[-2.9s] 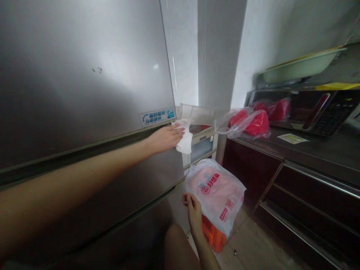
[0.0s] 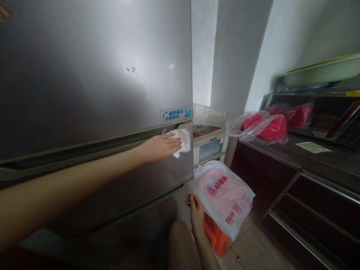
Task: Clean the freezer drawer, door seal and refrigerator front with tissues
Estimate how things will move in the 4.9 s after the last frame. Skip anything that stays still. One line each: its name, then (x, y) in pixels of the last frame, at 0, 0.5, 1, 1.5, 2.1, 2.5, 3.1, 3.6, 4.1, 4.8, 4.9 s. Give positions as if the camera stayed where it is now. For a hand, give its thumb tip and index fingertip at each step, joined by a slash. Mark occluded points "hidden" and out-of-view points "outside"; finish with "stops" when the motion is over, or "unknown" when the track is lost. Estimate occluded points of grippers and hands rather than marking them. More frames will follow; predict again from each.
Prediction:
white tissue: (179, 140) (174, 186) (171, 175) (175, 156) (170, 179) (164, 145) (161, 190) (151, 147) (156, 194) (143, 154) (151, 167)
left hand: (173, 151)/(181, 150) (173, 193)/(179, 189) (164, 182)/(167, 182) (172, 168)/(178, 161) (165, 186)/(169, 184) (156, 158)/(166, 151) (157, 198)/(163, 193) (143, 162)/(155, 153) (151, 203)/(160, 197) (133, 168)/(147, 159) (141, 180)/(153, 171)
right hand: (191, 196)/(188, 195) (192, 199)/(189, 198) (189, 197)/(185, 196) (188, 198)/(185, 197) (188, 200)/(185, 199) (184, 200)/(181, 199) (188, 183)/(194, 175) stops

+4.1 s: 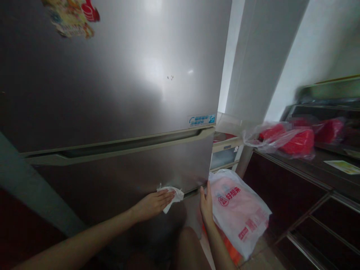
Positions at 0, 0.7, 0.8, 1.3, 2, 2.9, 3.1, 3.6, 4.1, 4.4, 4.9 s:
white tissue: (171, 196) (166, 155) (171, 168) (167, 191) (165, 181) (142, 157) (153, 184) (144, 205) (131, 162) (148, 202) (141, 191)
left hand: (166, 205)/(174, 200) (157, 167)/(169, 160) (161, 180)/(172, 173) (160, 200)/(168, 196) (156, 192)/(166, 186) (131, 172)/(146, 164) (142, 196)/(154, 188) (136, 213)/(148, 209) (121, 177)/(136, 166) (138, 212)/(151, 205) (128, 199)/(143, 194)

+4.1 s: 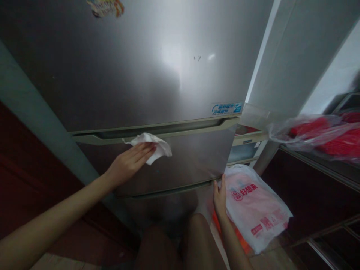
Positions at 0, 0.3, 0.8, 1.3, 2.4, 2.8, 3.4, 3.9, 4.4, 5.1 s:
white tissue: (152, 147) (165, 185) (160, 174) (157, 167) (154, 180) (150, 183) (149, 181) (144, 189) (35, 170) (67, 151)
left hand: (144, 160)/(157, 151) (157, 192)/(168, 188) (149, 180)/(162, 178) (146, 179)/(158, 173) (142, 190)/(154, 187) (137, 190)/(148, 187) (137, 191)/(149, 188) (128, 197)/(140, 191) (12, 180)/(8, 181) (56, 144)/(57, 145)

